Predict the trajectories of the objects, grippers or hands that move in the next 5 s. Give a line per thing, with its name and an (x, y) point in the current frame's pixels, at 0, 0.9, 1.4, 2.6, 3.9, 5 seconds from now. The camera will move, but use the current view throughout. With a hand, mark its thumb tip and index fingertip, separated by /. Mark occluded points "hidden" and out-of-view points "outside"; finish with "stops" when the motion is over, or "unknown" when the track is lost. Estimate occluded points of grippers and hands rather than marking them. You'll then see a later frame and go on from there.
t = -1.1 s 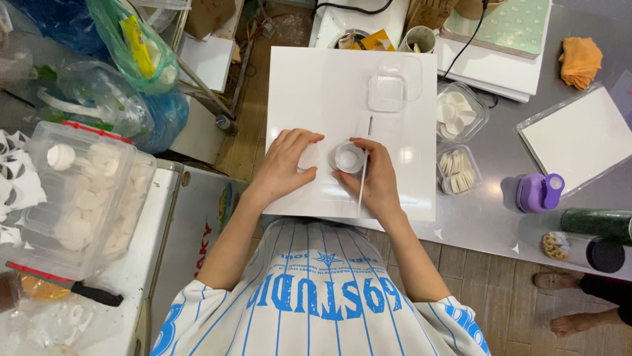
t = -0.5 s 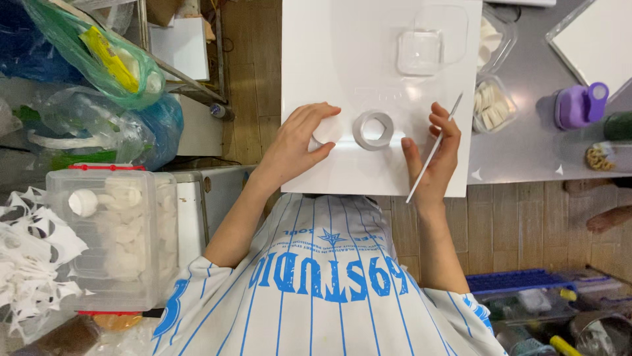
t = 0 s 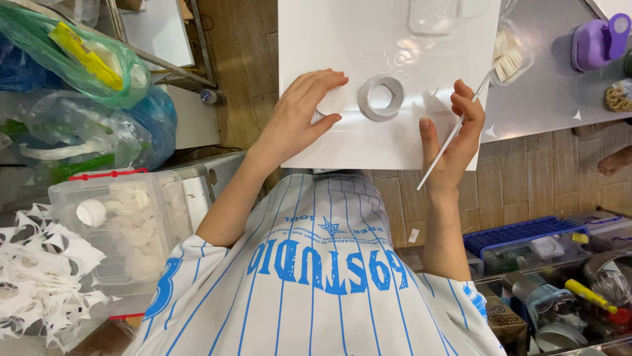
thin white brush: (453, 133) (453, 134) (451, 140) (472, 122) (437, 101) (434, 100)
white paper circle: (331, 101) (324, 88) (328, 88) (418, 115) (385, 111) (384, 109)
left hand: (339, 120)/(343, 81) (342, 107)/(333, 59) (350, 107)/(327, 62) (383, 109)/(371, 101) (369, 112)/(362, 123) (381, 106)/(371, 110)
right hand: (422, 117)/(454, 96) (441, 125)/(435, 104) (447, 142)/(425, 122) (436, 110)/(441, 105) (398, 93)/(429, 99) (396, 94)/(424, 100)

